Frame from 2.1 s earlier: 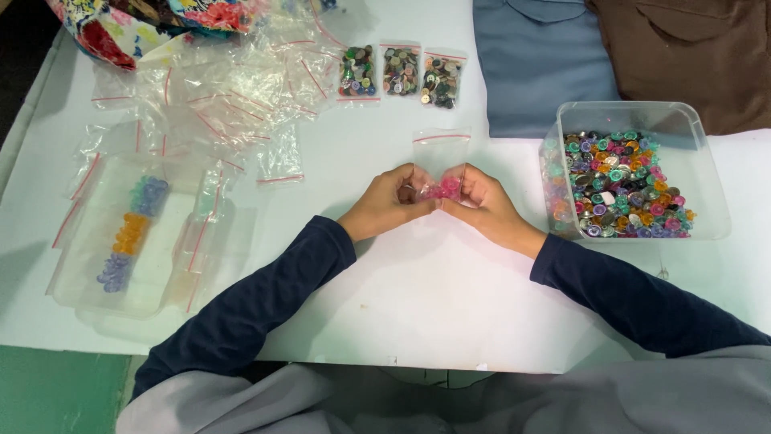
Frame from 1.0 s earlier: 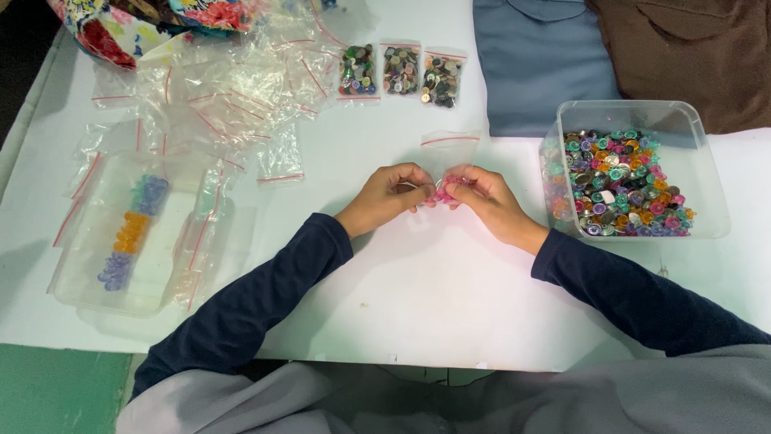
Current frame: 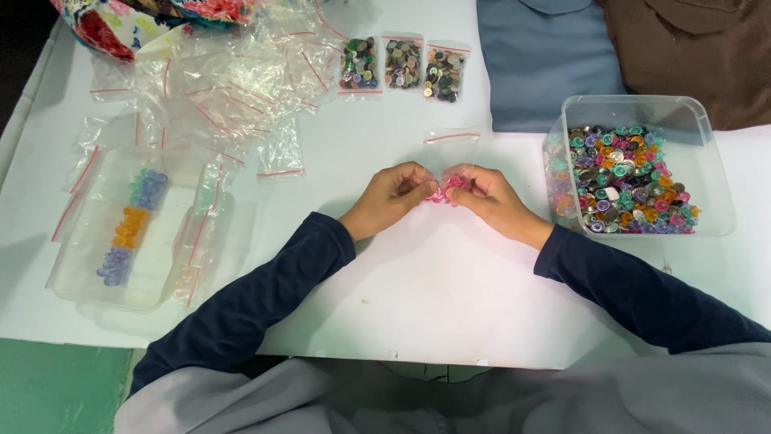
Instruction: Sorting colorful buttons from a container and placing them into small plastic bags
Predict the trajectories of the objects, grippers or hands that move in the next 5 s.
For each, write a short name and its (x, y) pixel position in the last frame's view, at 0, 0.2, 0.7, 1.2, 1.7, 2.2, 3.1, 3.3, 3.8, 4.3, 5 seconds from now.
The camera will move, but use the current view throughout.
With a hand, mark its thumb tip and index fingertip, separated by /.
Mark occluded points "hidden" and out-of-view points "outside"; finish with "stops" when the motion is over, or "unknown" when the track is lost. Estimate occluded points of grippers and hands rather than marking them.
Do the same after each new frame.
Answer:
left hand: (433, 187)/(436, 186) (431, 185)/(433, 188) (441, 207)/(430, 189) (435, 211)/(428, 197) (430, 198)/(426, 185) (430, 191)/(429, 178) (433, 192)/(430, 186) stops
right hand: (447, 194)/(441, 186) (448, 190)/(441, 188) (446, 191)/(441, 186) (441, 195)/(435, 189) (447, 201)/(439, 176) (448, 188)/(445, 180) (452, 177)/(445, 170) (458, 172)/(447, 166) (453, 177)/(446, 172) (446, 183)/(440, 173) (441, 191)/(437, 184)

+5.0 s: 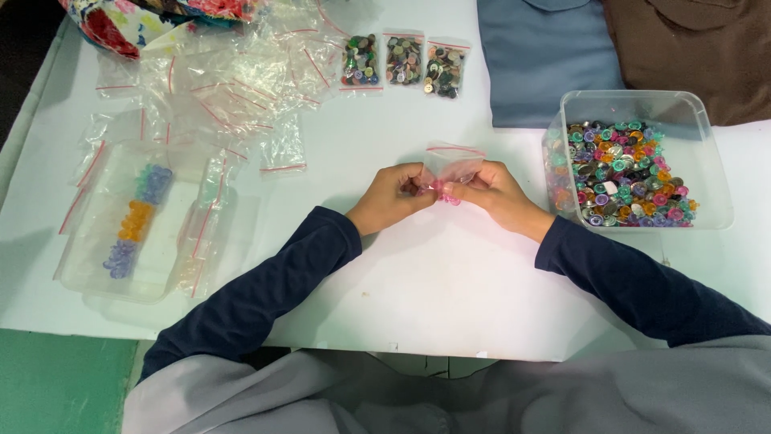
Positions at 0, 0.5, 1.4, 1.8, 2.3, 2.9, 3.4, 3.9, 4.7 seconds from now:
small clear zip bag of pink buttons: (452, 174) (456, 168) (460, 173) (462, 170) (447, 160) (438, 162) (435, 167) (439, 161) (452, 157)
left hand: (438, 195)/(431, 191) (441, 203)/(438, 187) (439, 197)/(440, 192) (442, 198)/(442, 187) (433, 182)/(434, 180) (445, 199)/(440, 188) (443, 201)/(440, 190) (443, 191)/(439, 177) (441, 187)/(439, 172)
right hand: (443, 189)/(439, 182) (450, 180)/(444, 175) (446, 180)/(439, 183) (449, 176)/(447, 176) (461, 173)/(455, 165) (453, 179)/(449, 177) (445, 186)/(445, 183) (451, 174)/(446, 176) (453, 177)/(448, 174)

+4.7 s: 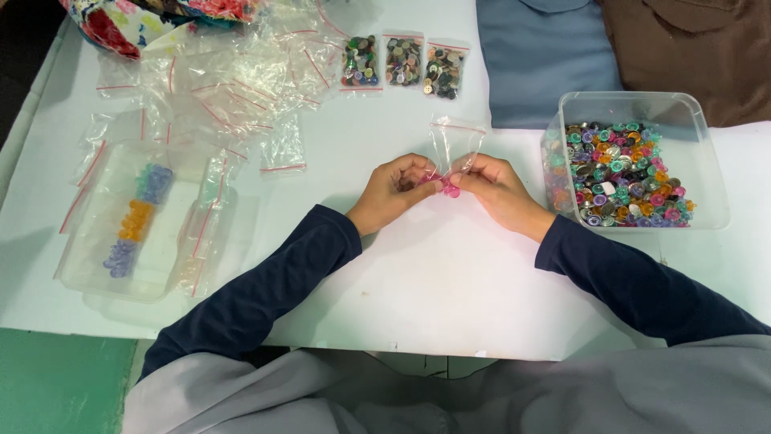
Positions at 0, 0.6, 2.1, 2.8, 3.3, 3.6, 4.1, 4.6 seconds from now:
small clear zip bag of pink buttons: (452, 158) (451, 160) (457, 160) (433, 190) (433, 200) (429, 198) (379, 178) (185, 150)
left hand: (440, 188)/(439, 173) (436, 183)/(436, 177) (437, 177)/(435, 177) (424, 178)/(427, 185) (422, 169)/(428, 182) (416, 166)/(424, 181) (362, 168)/(370, 166) (138, 129)/(141, 139)
right hand: (452, 178)/(447, 175) (454, 180)/(449, 173) (448, 179)/(444, 172) (455, 169)/(445, 184) (456, 171)/(449, 191) (453, 168)/(445, 190) (394, 139)/(382, 146) (169, 88)/(175, 104)

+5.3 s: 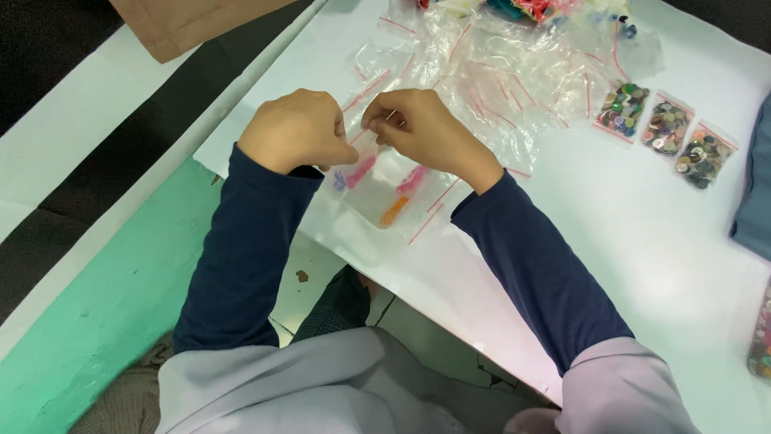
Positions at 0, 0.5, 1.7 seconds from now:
small clear zip bag of pink buttons: (358, 152) (347, 158) (372, 172)
left hand: (340, 157)/(328, 156) (306, 142)/(301, 138) (341, 137)/(350, 136)
right hand: (380, 125)/(365, 132) (358, 134)/(342, 112) (364, 190)/(368, 182)

